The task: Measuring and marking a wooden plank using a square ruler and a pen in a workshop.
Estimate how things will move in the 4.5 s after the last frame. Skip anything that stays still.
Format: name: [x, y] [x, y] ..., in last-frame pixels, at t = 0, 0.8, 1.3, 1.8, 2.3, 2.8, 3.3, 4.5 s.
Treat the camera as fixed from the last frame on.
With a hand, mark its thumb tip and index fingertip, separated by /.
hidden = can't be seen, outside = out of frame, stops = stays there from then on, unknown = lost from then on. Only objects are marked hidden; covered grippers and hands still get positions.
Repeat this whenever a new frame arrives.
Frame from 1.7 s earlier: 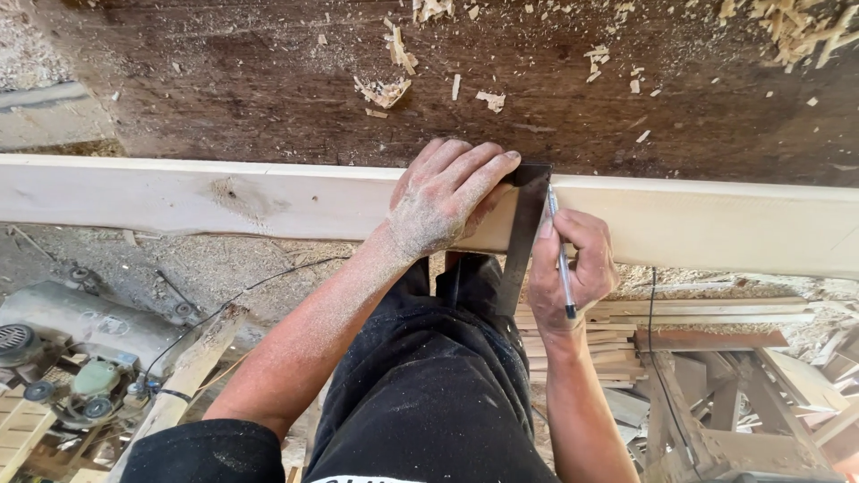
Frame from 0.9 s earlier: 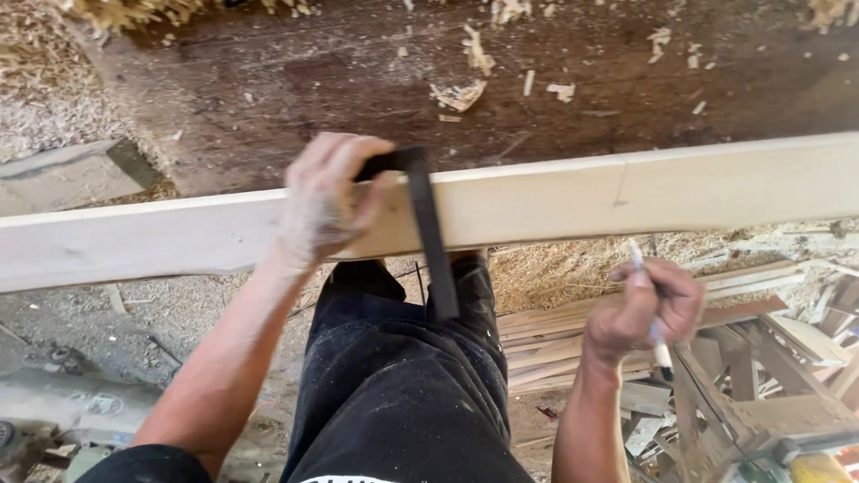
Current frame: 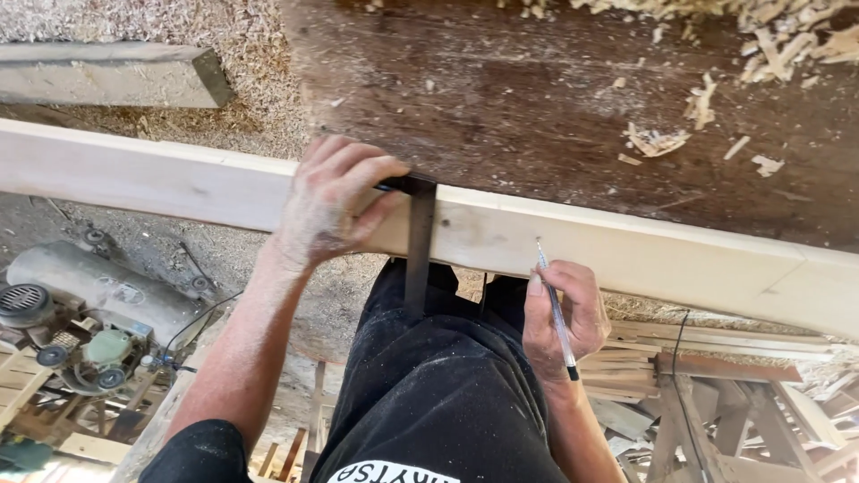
black metal try square: [421, 228] [477, 237] [475, 240] [466, 243] [224, 234] [183, 191] [176, 186] [183, 189]
pen with black end: [557, 311] [514, 283] [510, 300] [533, 294] [457, 317] [324, 277] [233, 240] [232, 233]
left hand: [405, 196]/[402, 167] [465, 209]/[477, 175] [467, 211]/[475, 178] [462, 207]/[468, 176] [185, 177]/[170, 147] [166, 154]/[155, 134] [179, 162]/[161, 125] [184, 159]/[164, 126]
right hand: [540, 277]/[550, 270] [503, 245]/[511, 238] [498, 262]/[503, 257] [528, 256]/[534, 251] [446, 284]/[452, 281] [316, 241]/[313, 237] [232, 208]/[225, 201] [228, 196]/[224, 191]

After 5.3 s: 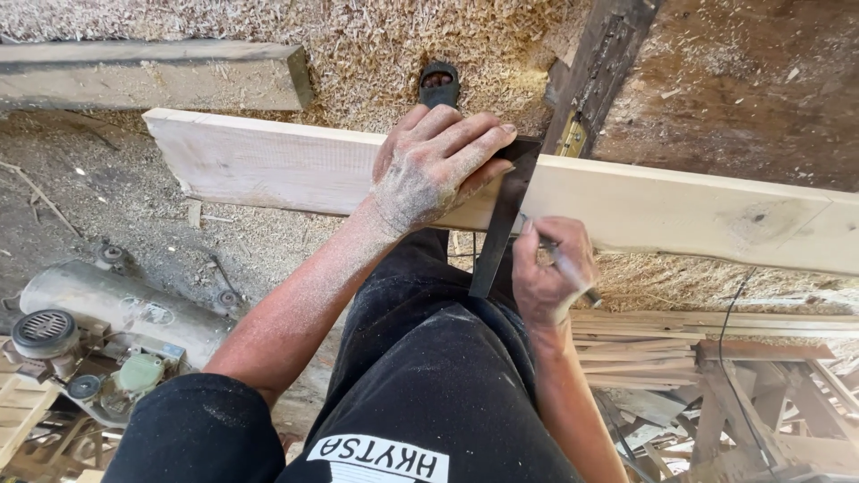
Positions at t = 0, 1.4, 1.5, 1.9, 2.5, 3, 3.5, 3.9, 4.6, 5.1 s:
black metal try square: [509, 201] [309, 146] [287, 158] [278, 158] [257, 160] [258, 158] [257, 158] [275, 160] [256, 118] [252, 155]
pen with black end: [564, 264] [386, 90] [385, 89] [334, 119] [309, 119] [314, 117] [317, 117] [297, 105] [230, 171] [321, 67]
left hand: [509, 165]/[509, 128] [254, 288]/[238, 277] [238, 252]/[222, 237] [280, 231]/[290, 218] [264, 222]/[277, 222] [263, 221]/[276, 224] [260, 220]/[275, 223] [262, 221]/[274, 226] [255, 220]/[267, 220] [261, 222]/[282, 235]
right hand: [535, 224]/[535, 227] [366, 111]/[348, 93] [361, 108]/[348, 89] [305, 134]/[293, 107] [282, 132]/[268, 106] [285, 132]/[270, 110] [287, 132]/[272, 110] [274, 101]/[281, 99] [226, 187]/[244, 183] [309, 50]/[280, 34]

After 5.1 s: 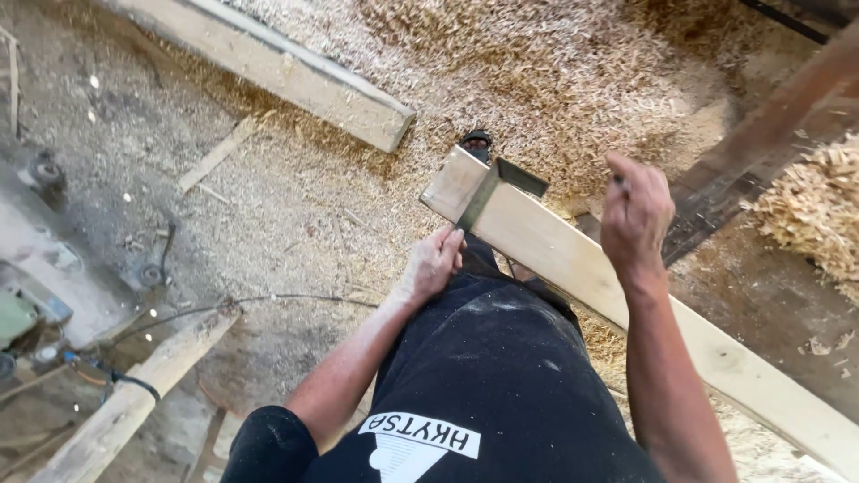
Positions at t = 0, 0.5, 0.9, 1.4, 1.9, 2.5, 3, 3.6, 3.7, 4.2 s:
black metal try square: [483, 192] [641, 334] [737, 376] [814, 276] outside outside outside [780, 461] [750, 439] [720, 468]
pen with black end: [621, 185] [681, 362] [675, 478] outside outside outside outside outside outside [796, 478]
left hand: [461, 234]/[460, 249] [599, 348]/[589, 339] [685, 381]/[692, 366] [772, 282]/[757, 283] outside outside outside outside outside [686, 478]/[677, 454]
right hand: [619, 175]/[608, 161] [669, 357]/[660, 358] outside/[660, 473] outside [769, 480]/[730, 464] outside outside outside outside [767, 467]/[755, 465]

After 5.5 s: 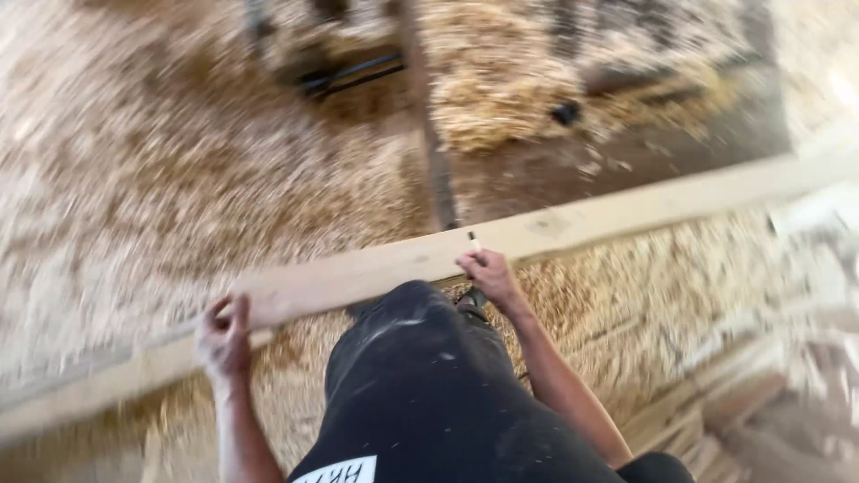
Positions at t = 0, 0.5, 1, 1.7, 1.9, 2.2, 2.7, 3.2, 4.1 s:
black metal try square: hidden hidden hidden [359, 267] [361, 262] [359, 270] [354, 266] [382, 270] [240, 307]
pen with black end: [475, 244] [538, 283] [571, 250] [572, 257] [574, 259] [571, 264] [569, 270] [542, 271] [535, 278]
long pale wooden plank: [591, 219] [614, 213] [631, 209] [661, 200] [673, 203] [678, 203] [682, 201] [693, 202] [621, 221]
right hand: [461, 259]/[463, 269] [522, 281]/[520, 285] [561, 253]/[567, 259] [564, 248]/[555, 261] [562, 252]/[547, 264] [568, 254]/[545, 261] [564, 263]/[543, 271] [534, 270]/[522, 281] [528, 281]/[525, 292]

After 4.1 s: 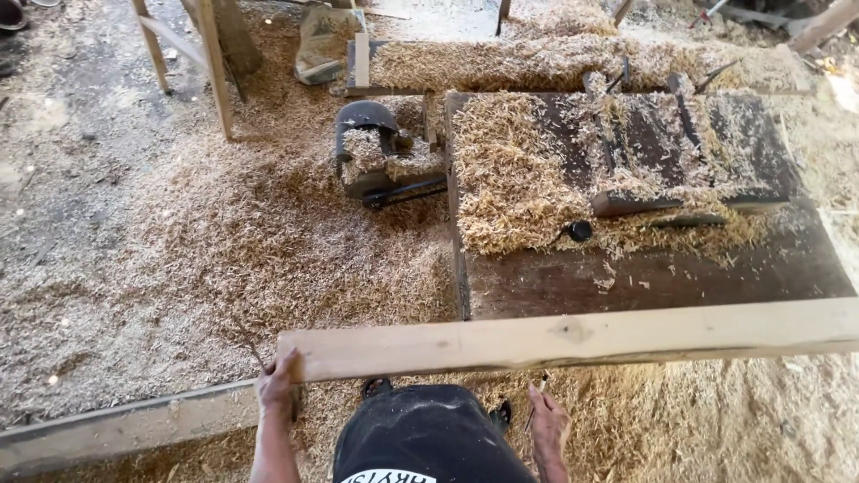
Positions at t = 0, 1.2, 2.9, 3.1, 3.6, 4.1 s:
black metal try square: [258, 358] [244, 388] [522, 285] [558, 281] [608, 256] [608, 256]
long pale wooden plank: [631, 334] [654, 334] [702, 327] [702, 327] [702, 327] [781, 316]
left hand: [298, 349]/[287, 355] [280, 406]/[264, 408] [500, 298]/[482, 297] [544, 290]/[522, 283] [589, 314]/[583, 270] [569, 367]/[554, 311]
right hand: [534, 387]/[532, 399] [556, 396]/[550, 400] outside outside outside [641, 431]/[632, 431]

